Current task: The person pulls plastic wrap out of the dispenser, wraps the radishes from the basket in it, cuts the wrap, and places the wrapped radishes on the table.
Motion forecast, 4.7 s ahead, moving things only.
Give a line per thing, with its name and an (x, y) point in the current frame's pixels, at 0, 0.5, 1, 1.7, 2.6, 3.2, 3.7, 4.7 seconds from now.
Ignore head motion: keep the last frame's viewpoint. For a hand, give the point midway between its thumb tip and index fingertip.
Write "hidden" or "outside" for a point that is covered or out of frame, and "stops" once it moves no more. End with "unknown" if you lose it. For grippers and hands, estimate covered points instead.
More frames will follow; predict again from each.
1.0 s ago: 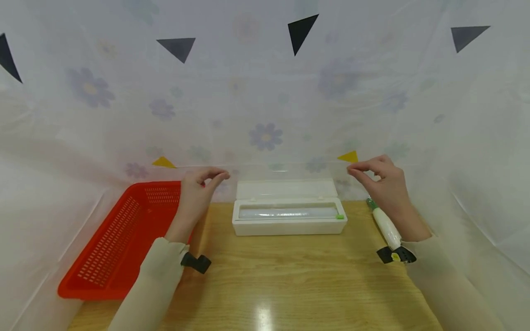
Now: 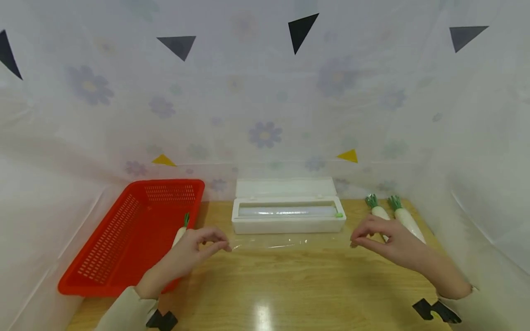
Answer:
sheet of clear plastic wrap: (290, 234) (288, 252) (289, 257) (289, 262) stops
left hand: (230, 245) (235, 284) (240, 296) (245, 295) (246, 291) (226, 234) (184, 204) unknown
right hand: (358, 242) (349, 278) (345, 293) (342, 290) stops

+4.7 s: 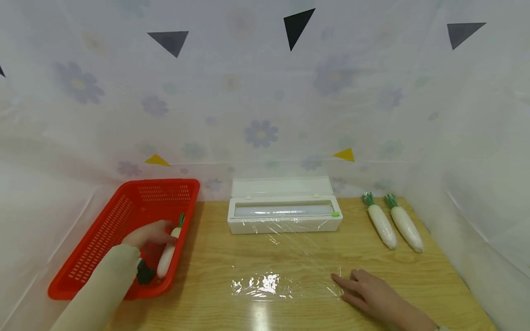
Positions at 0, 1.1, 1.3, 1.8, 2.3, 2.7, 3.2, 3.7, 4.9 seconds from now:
white radish with green top: hidden (159, 206) (168, 200) (224, 219) (277, 264) (290, 276) (292, 276) (290, 268) (288, 268)
right hand: (339, 287) (339, 287) (339, 287) (339, 287) (339, 286) (339, 287) (339, 287) (339, 287) (342, 300)

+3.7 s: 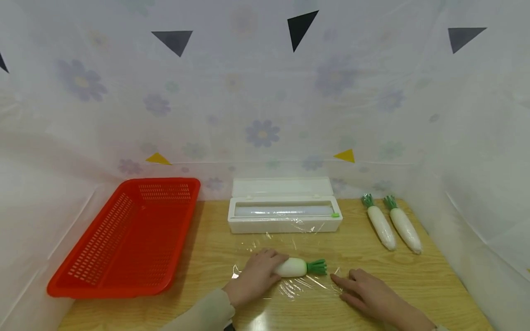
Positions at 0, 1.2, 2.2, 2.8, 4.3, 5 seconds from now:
white radish with green top: (290, 268) (288, 268) (288, 268) (286, 266) (288, 258) (287, 248)
sheet of clear plastic wrap: (287, 257) (287, 259) (287, 255) (287, 252) (288, 249) (286, 242)
left hand: (288, 267) (268, 275) (252, 289) (249, 261) (280, 258) (278, 249)
right hand: (338, 287) (341, 300) (339, 276) (335, 261) (303, 261) (300, 247)

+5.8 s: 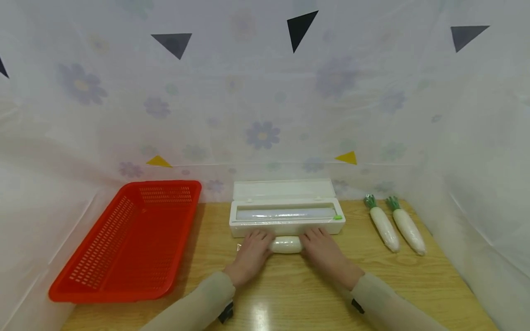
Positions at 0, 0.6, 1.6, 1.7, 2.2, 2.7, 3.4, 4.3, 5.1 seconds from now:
sheet of clear plastic wrap: (287, 241) (287, 241) (274, 241) stops
left hand: (276, 244) (277, 244) (312, 228) (318, 225) (332, 218) (328, 220) (337, 215) (348, 216) (331, 217)
right hand: (303, 246) (303, 244) (341, 217) (341, 217) (342, 218) (343, 218) (340, 214) stops

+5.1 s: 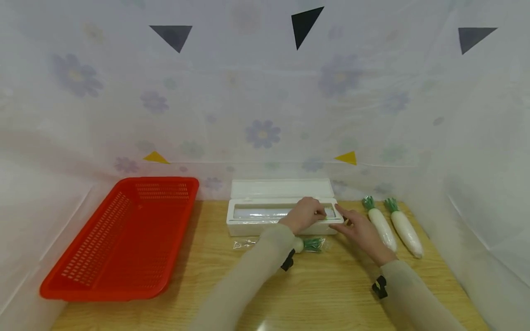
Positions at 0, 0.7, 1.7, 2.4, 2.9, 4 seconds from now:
sheet of clear plastic wrap: (248, 244) (248, 244) (248, 244) (248, 244) (284, 243) (286, 244)
small green sliding cutter: hidden (273, 218) (232, 220) stops
left hand: (328, 218) (277, 219) (236, 222) (246, 224) (273, 246) (269, 240)
right hand: (336, 216) (336, 216) (336, 216) (339, 220) (302, 245) (298, 246)

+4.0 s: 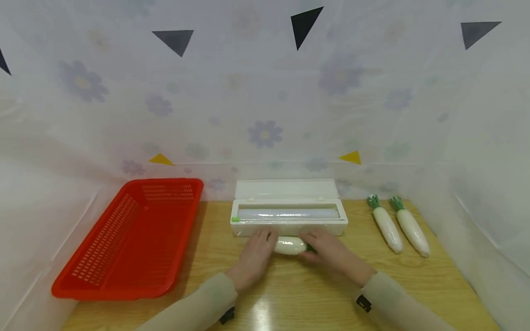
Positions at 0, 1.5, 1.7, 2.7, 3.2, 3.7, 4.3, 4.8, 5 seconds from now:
white radish with green top: (291, 246) (292, 277) (291, 280) (288, 266) (287, 260) (285, 258) (288, 268) (287, 260) (287, 261)
sheet of clear plastic wrap: (290, 244) (289, 271) (289, 274) (288, 266) (287, 260) (285, 258) (287, 268) (286, 260) (286, 260)
left hand: (273, 240) (280, 275) (277, 277) (272, 264) (271, 260) (269, 256) (270, 268) (268, 258) (268, 257)
right hand: (302, 246) (303, 275) (304, 281) (303, 268) (301, 260) (299, 257) (301, 266) (302, 260) (302, 260)

